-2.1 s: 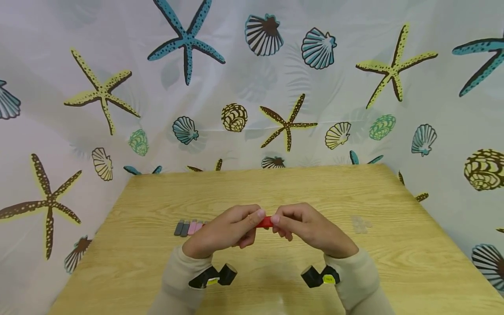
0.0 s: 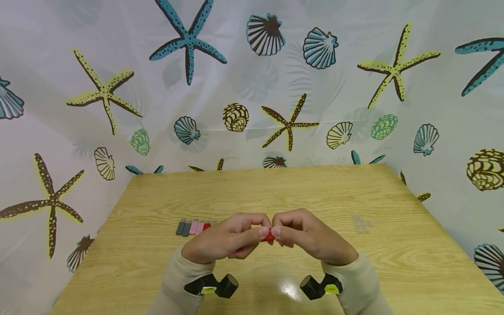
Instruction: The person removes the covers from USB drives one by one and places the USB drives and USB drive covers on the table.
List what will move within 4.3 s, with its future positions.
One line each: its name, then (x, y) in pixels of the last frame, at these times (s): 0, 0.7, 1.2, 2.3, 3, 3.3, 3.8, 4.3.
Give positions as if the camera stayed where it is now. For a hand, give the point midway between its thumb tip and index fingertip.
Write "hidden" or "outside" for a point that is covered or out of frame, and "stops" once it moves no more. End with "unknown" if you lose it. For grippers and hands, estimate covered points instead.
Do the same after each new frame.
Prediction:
red USB drive: (268, 236) (270, 234) (263, 216) (246, 205) (240, 208) (237, 211) (235, 216) hidden
clear plastic USB cover: (273, 235) (277, 233) (313, 211) (364, 191) (379, 203) (381, 209) (379, 217) hidden
left hand: (268, 232) (270, 232) (266, 216) (252, 199) (245, 202) (243, 206) (240, 211) unknown
right hand: (278, 232) (282, 229) (315, 211) (359, 191) (373, 199) (374, 205) (375, 212) unknown

